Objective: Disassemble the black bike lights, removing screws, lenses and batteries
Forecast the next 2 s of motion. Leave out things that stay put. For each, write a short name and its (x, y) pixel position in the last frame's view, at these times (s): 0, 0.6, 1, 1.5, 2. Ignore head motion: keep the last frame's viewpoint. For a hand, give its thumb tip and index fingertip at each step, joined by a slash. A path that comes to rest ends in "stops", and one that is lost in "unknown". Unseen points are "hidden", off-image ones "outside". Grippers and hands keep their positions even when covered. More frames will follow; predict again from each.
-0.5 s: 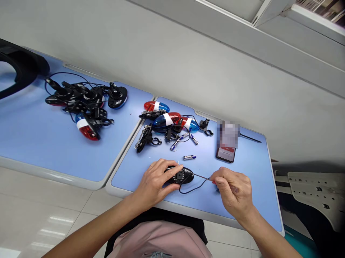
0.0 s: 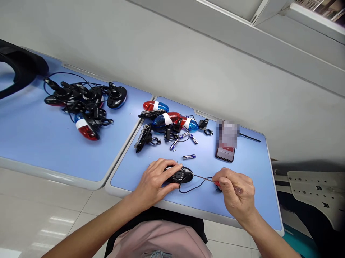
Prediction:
right hand: (221, 174)/(214, 187) (228, 184)/(215, 189) (227, 174)/(216, 184) (229, 171)/(219, 183) (224, 171)/(216, 183)

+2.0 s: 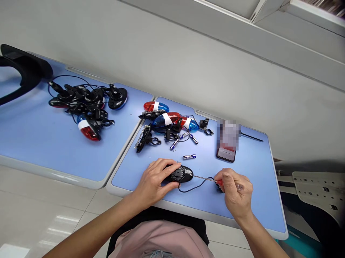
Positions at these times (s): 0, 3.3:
red-handled screwdriver: (217, 181) (204, 173)
right hand: (223, 171)/(215, 183) (200, 170)/(200, 172)

